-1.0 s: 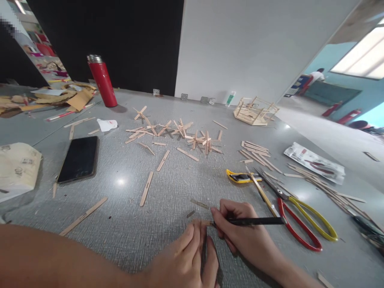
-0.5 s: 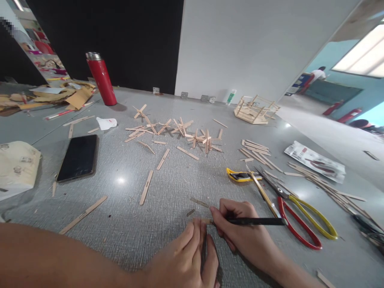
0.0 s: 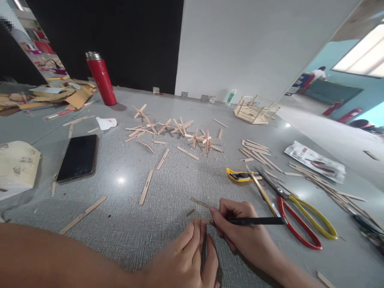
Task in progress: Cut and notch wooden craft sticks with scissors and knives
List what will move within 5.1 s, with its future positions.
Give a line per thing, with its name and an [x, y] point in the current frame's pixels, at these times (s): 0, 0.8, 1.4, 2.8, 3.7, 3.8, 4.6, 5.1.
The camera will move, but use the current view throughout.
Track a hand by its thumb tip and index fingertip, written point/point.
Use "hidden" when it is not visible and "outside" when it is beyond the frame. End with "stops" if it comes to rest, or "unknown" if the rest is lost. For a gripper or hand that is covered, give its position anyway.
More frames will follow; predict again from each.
black pen: [251, 221] [251, 221] [251, 220] [252, 221] [251, 219] [252, 219] [252, 219] [259, 216]
wooden craft stick: [204, 222] [204, 222] [204, 222] [204, 222] [204, 222] [205, 222] [205, 222] [211, 227]
left hand: [220, 270]/[213, 237] [220, 272]/[213, 238] [220, 273]/[212, 237] [221, 271]/[214, 238] [220, 272]/[213, 237] [222, 273]/[213, 236] [221, 273]/[213, 235] [218, 274]/[222, 264]
right hand: [209, 207]/[225, 230] [207, 208]/[224, 228] [208, 207]/[225, 230] [210, 208]/[227, 230] [211, 207]/[228, 229] [211, 207]/[228, 229] [212, 208]/[230, 228] [215, 205]/[233, 224]

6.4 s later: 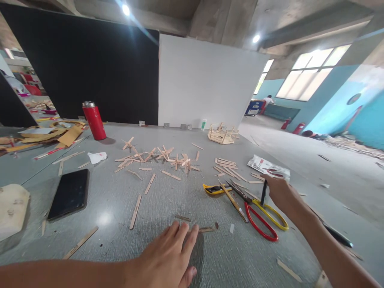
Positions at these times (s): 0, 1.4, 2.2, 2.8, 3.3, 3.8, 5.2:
slim yellow utility knife: [234, 202] [225, 219] [222, 258] hidden hidden [226, 264] [225, 222]
wooden craft stick: [204, 230] [191, 224] [182, 216] [182, 216] [182, 216] [182, 216] [187, 221]
left hand: [196, 265]/[196, 231] [199, 281]/[203, 231] [205, 250]/[213, 239] [220, 279]/[220, 277] [214, 274]/[210, 272] [208, 264]/[211, 249] [193, 259]/[199, 227]
right hand: [260, 183]/[260, 178] [199, 212]/[205, 231] [199, 242]/[201, 247] unknown

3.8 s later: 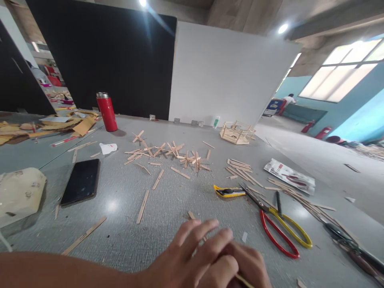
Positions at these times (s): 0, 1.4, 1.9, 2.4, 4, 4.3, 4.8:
slim yellow utility knife: [242, 280] [237, 228] [233, 228] [233, 230] [234, 236] [235, 230] [233, 230]
wooden craft stick: [193, 218] [198, 224] [200, 227] stops
left hand: [221, 277]/[225, 261] [201, 266]/[209, 231] [204, 270]/[210, 232] stops

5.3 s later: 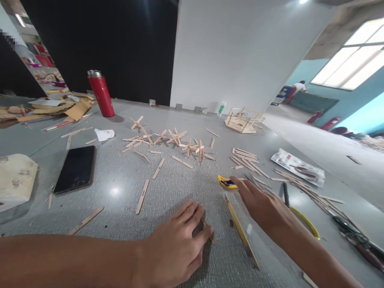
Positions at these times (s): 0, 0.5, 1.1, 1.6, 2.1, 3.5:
large yellow box cutter: [231, 184] [253, 185] [263, 218] [255, 230] [253, 233] [251, 234]
wooden craft stick: [208, 229] [207, 226] [205, 221] [205, 223] stops
left hand: [205, 251]/[211, 230] [204, 252]/[209, 226] [208, 260]/[218, 231] [210, 263]/[219, 227] [209, 261]/[219, 222] [202, 267]/[208, 226]
right hand: [253, 200]/[229, 180] [236, 184]/[238, 181] [226, 200]/[219, 203] [211, 211]/[212, 222] [210, 212]/[210, 222] [207, 208]/[215, 222]

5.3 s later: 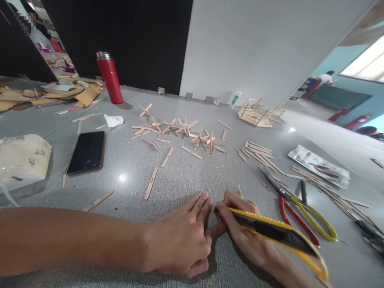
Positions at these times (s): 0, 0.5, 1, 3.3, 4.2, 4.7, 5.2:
large yellow box cutter: [272, 232] [271, 229] [273, 228] hidden [301, 268] [287, 240] [287, 240]
wooden craft stick: [217, 218] [217, 217] [216, 218] [216, 217] [217, 214] [239, 196] [292, 187]
left hand: [209, 255]/[213, 221] [212, 255]/[217, 222] [211, 249]/[219, 218] [210, 245]/[217, 219] [223, 206]/[212, 222] [240, 179]/[228, 192] [276, 183]/[272, 186]

